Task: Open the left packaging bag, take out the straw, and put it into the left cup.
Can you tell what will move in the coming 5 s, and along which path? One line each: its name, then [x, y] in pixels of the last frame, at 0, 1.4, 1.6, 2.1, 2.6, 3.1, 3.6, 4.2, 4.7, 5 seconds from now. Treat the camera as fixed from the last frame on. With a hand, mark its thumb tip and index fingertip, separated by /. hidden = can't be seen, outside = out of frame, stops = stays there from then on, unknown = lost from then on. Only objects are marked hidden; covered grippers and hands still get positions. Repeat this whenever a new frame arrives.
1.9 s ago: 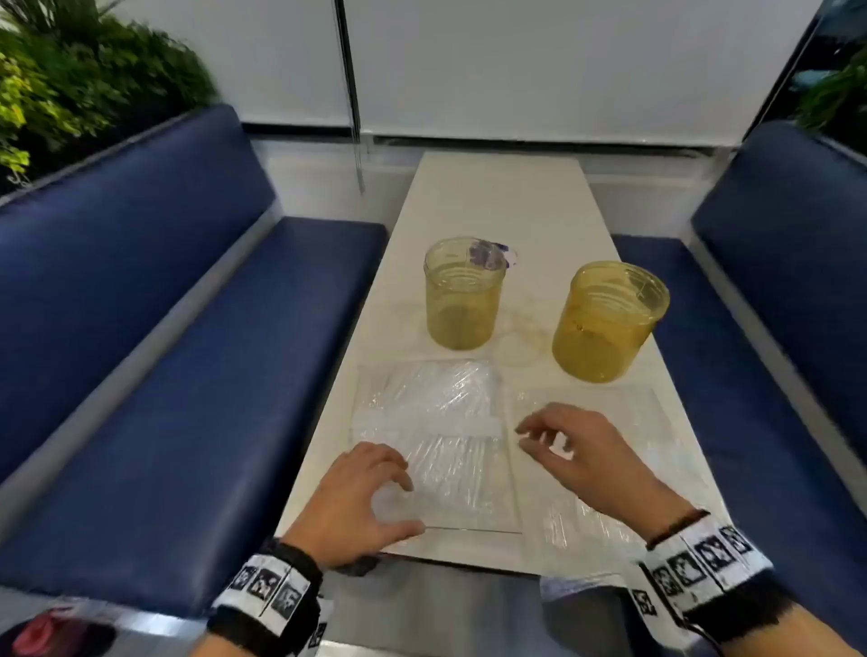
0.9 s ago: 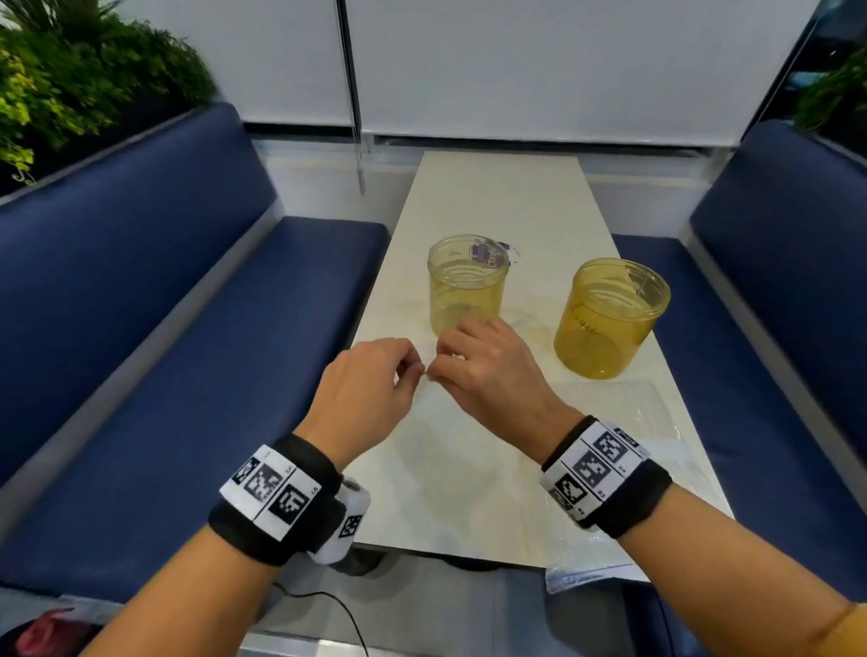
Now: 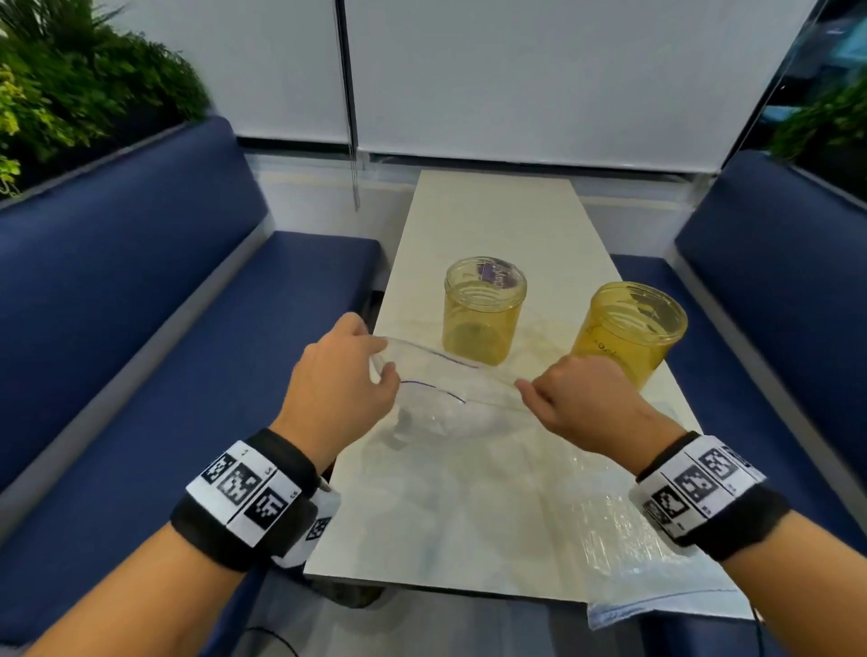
clear zip bag: [444, 400] [439, 411] [438, 409] [420, 401] [427, 407] [436, 422] [449, 417] [450, 383] [454, 363] [458, 366]
bundle of wrapped straws: hidden hidden hidden [468, 374] [467, 323] [472, 297] [522, 248] [539, 178] [488, 251] [481, 262]
left hand: [386, 357]/[382, 358] [438, 412]/[473, 367] [464, 437]/[479, 376] [457, 402]/[463, 348] [476, 340]/[454, 332] [474, 337]/[470, 330] [478, 377]/[462, 318] [436, 363]/[437, 311] [432, 333]/[431, 287] [436, 335]/[438, 287]
right hand: [515, 377]/[560, 411] [466, 405]/[457, 397] [466, 395]/[465, 407] [433, 348]/[436, 372] [487, 282]/[456, 344] [439, 302]/[441, 307] [495, 228]/[485, 259] [525, 150]/[519, 166] [463, 249]/[485, 247] [476, 238]/[505, 249]

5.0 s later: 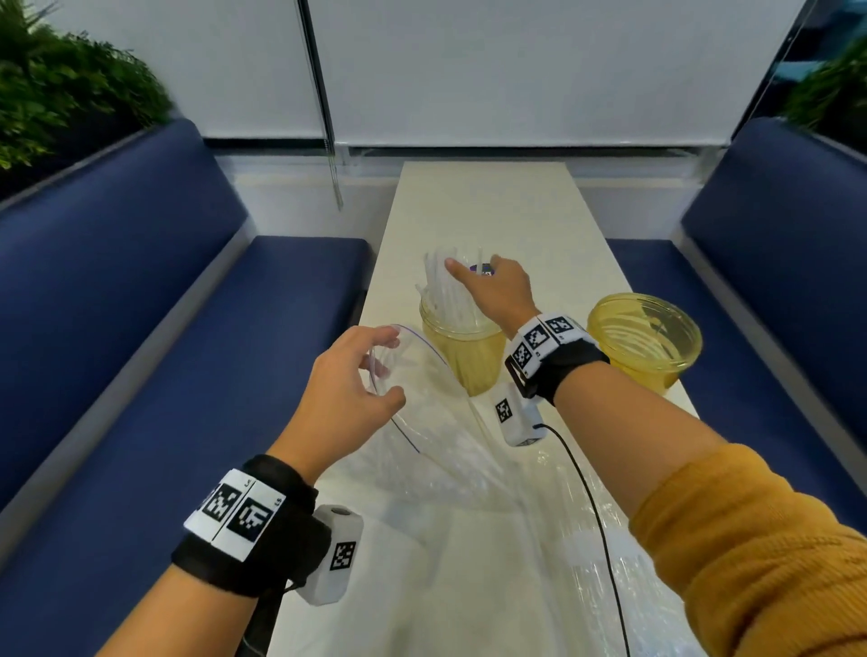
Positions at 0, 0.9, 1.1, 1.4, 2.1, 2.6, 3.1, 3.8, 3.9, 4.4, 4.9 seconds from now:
clear zip bag: [427, 427] [415, 439] [417, 444] [387, 450] [438, 457] [440, 479] [426, 471] [418, 416] [421, 412] [406, 407] [410, 401]
bundle of wrapped straws: hidden hidden hidden [438, 425] [410, 349] [411, 337] [457, 299] [492, 209] [481, 231] [462, 272] hidden
left hand: [400, 388]/[400, 330] [401, 429]/[416, 362] [413, 440]/[421, 370] [449, 475]/[439, 383] [448, 382]/[430, 366] [443, 386]/[436, 368] [447, 426]/[422, 354] [396, 386]/[383, 320] [395, 379]/[380, 315] [383, 369]/[369, 305] [381, 375]/[369, 300]
right hand: [449, 258]/[486, 264] [435, 459]/[449, 422] [438, 447]/[447, 419] [434, 429]/[430, 429] [432, 371]/[426, 375] [373, 365]/[380, 348] [428, 248]/[427, 293] [476, 160]/[476, 165] [461, 196]/[463, 200] [438, 272]/[483, 232] [432, 260]/[435, 249]

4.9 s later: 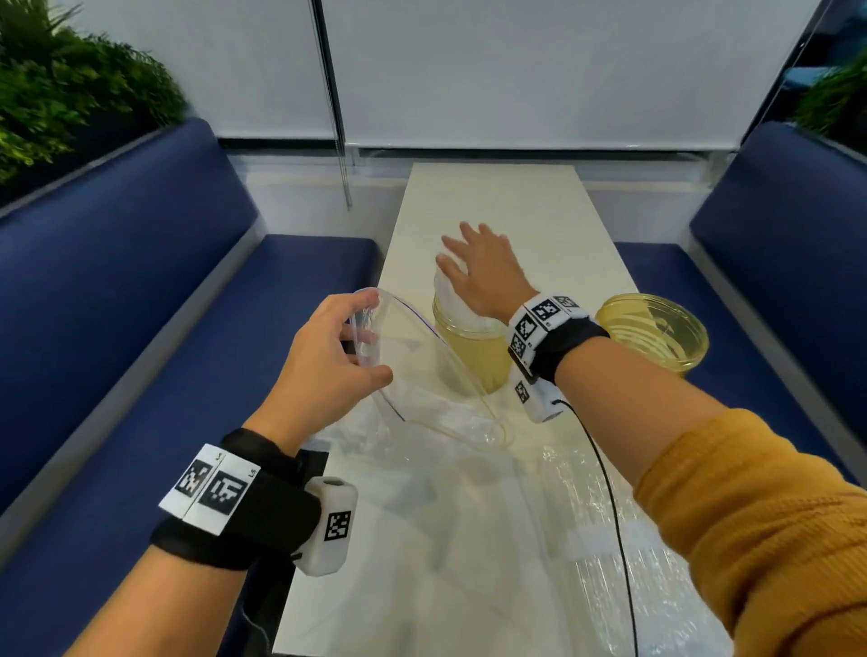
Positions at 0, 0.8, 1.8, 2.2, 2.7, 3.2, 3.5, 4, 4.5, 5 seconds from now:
clear zip bag: [420, 393] [423, 411] [384, 434] [411, 444] [436, 436] [439, 406] [437, 389] [436, 380] [439, 385] [433, 381]
bundle of wrapped straws: hidden hidden [429, 377] [396, 313] [447, 269] [561, 147] [503, 232] [484, 266] hidden hidden
left hand: [392, 367]/[381, 294] [396, 422]/[418, 341] [430, 377]/[430, 368] [410, 338]/[411, 350] [461, 389]/[416, 324] [437, 367]/[399, 307] [425, 351]/[389, 297] [428, 336]/[393, 289] [427, 338]/[393, 291] [417, 336]/[387, 290]
right hand: [442, 257]/[445, 246] [434, 440]/[453, 426] [370, 332]/[417, 358] [358, 349]/[377, 312] [421, 236]/[421, 236] [539, 120]/[548, 111] [482, 213]/[490, 204] [466, 237]/[516, 189] [449, 220]/[460, 200] [412, 259]/[416, 241]

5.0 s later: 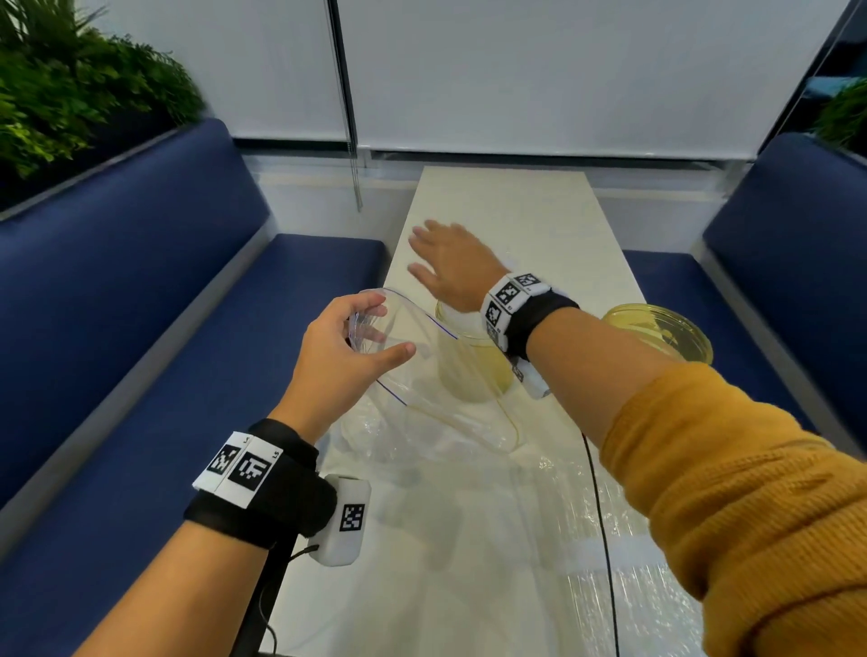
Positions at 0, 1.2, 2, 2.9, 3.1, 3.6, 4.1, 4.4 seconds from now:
clear zip bag: [427, 386] [428, 385] [412, 400] [384, 361] [362, 363] [426, 497] [432, 492] [432, 492]
bundle of wrapped straws: hidden hidden hidden [470, 344] [479, 328] [573, 167] [436, 150] [460, 106]
left hand: [413, 341]/[385, 294] [406, 363]/[401, 302] [417, 433]/[455, 354] [377, 380]/[366, 306] [370, 362]/[350, 295] [403, 501]/[448, 508] [520, 194]/[486, 192] [494, 134]/[498, 174]
right hand: [413, 263]/[418, 245] [442, 308]/[456, 343] [430, 432]/[431, 422] [522, 386]/[511, 381] [543, 390]/[536, 394] [521, 237]/[542, 231] [445, 250]/[443, 225] [464, 274]/[469, 210]

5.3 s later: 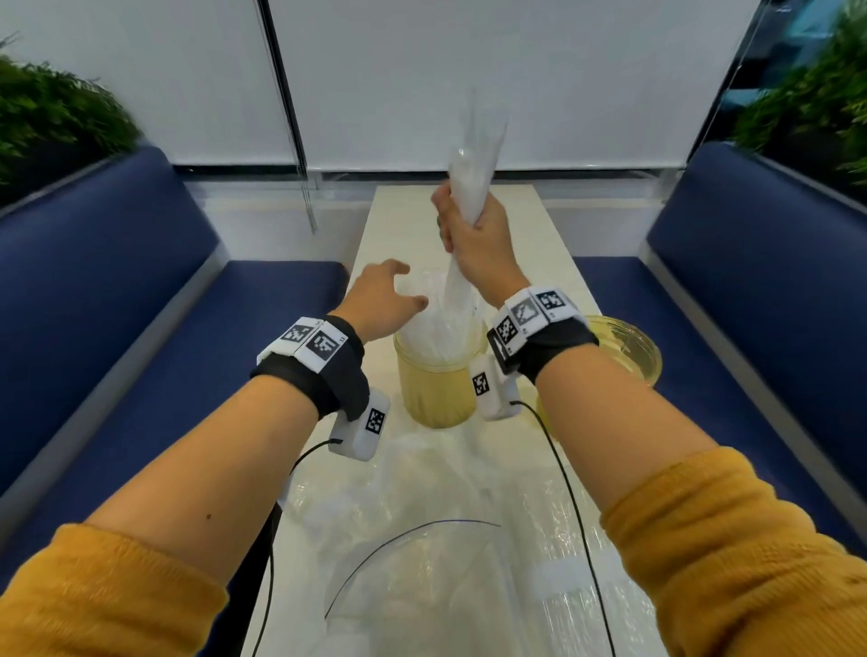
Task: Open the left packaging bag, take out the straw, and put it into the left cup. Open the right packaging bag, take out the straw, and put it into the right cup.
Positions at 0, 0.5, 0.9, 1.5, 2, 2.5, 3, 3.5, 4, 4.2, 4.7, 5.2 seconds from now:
clear zip bag: [576, 576] [576, 576] [576, 576] [576, 576] [576, 576] [576, 576] [576, 576] [576, 576] [622, 627] [621, 601] [680, 569] [843, 550]
bundle of wrapped straws: [467, 217] [439, 287] hidden hidden hidden hidden hidden hidden hidden hidden hidden hidden
left hand: [425, 296]/[406, 265] [408, 293]/[408, 267] [437, 240]/[436, 222] [436, 293]/[428, 276] [390, 269]/[407, 257] [342, 277]/[368, 278] [339, 291]/[365, 296] [417, 369]/[432, 372] outside outside [630, 652]/[621, 643] [700, 504]/[682, 509]
right hand: [440, 192]/[439, 210] [421, 263]/[441, 220] [427, 274]/[433, 253] [448, 291]/[452, 272] [410, 320]/[427, 258] [404, 310]/[418, 273] [404, 282]/[400, 260] [446, 310]/[462, 319] [563, 535]/[595, 503] [568, 534]/[597, 510] [647, 557]/[650, 544] [724, 488]/[708, 479]

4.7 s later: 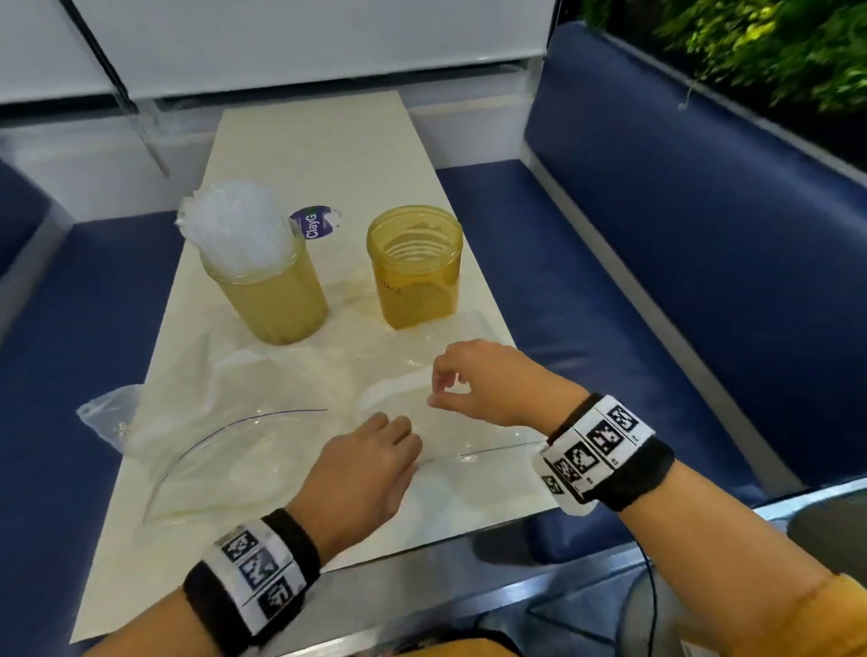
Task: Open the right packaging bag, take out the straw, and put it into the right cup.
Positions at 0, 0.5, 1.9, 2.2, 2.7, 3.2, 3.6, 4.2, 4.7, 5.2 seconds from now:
clear zip bag: [440, 400] [478, 335] [427, 345] [416, 362] [415, 381] [432, 374] [446, 364] [475, 401] [487, 400] [501, 405]
bundle of wrapped straws: hidden hidden hidden hidden hidden hidden hidden hidden [467, 362] [455, 313]
left hand: [417, 475]/[405, 469] [415, 334]/[397, 341] [393, 318]/[393, 326] [424, 350]/[409, 341] [364, 322]/[381, 312] [372, 338]/[378, 280] [379, 340]/[376, 276] [435, 361]/[432, 288] [447, 362]/[444, 278] [492, 323]/[465, 298]
right hand: [426, 400]/[437, 391] [449, 321]/[444, 318] [443, 327]/[435, 319] [425, 339]/[433, 340] [442, 358]/[472, 362] [437, 308]/[467, 309] [517, 310]/[521, 302] [424, 419]/[426, 369] [457, 367]/[450, 344] [444, 308]/[447, 299]

